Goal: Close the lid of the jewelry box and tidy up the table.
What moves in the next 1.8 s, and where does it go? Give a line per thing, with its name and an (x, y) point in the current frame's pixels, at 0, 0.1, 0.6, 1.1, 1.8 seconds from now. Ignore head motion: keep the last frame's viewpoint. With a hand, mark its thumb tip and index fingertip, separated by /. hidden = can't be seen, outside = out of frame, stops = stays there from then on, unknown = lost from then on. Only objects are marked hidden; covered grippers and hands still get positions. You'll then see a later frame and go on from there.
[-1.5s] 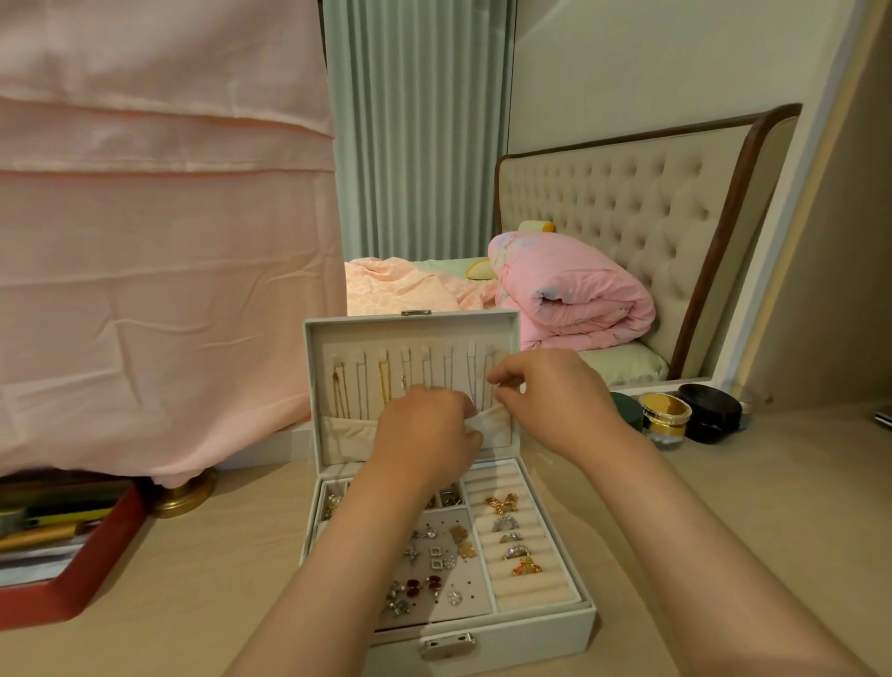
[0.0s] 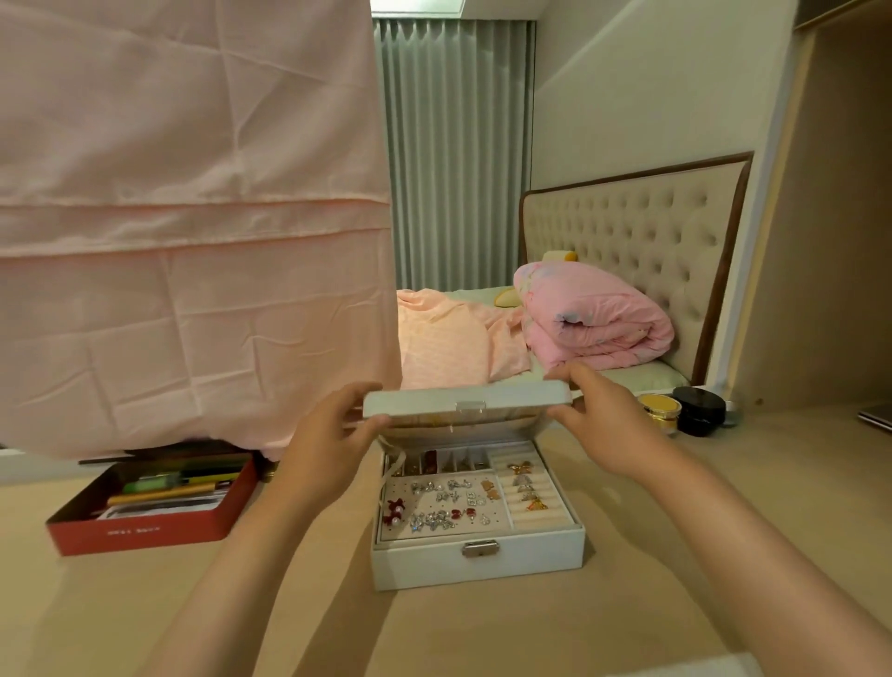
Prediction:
white jewelry box: (474, 496) (476, 503) (473, 507) (472, 506) (450, 455)
left hand: (386, 416)/(383, 381) (388, 453)/(386, 414) (402, 541)/(403, 498) (421, 512)/(405, 479) (401, 443)/(387, 440)
right hand: (549, 407)/(544, 384) (552, 442)/(552, 415) (556, 520)/(541, 469) (531, 509)/(547, 451) (490, 451)/(500, 422)

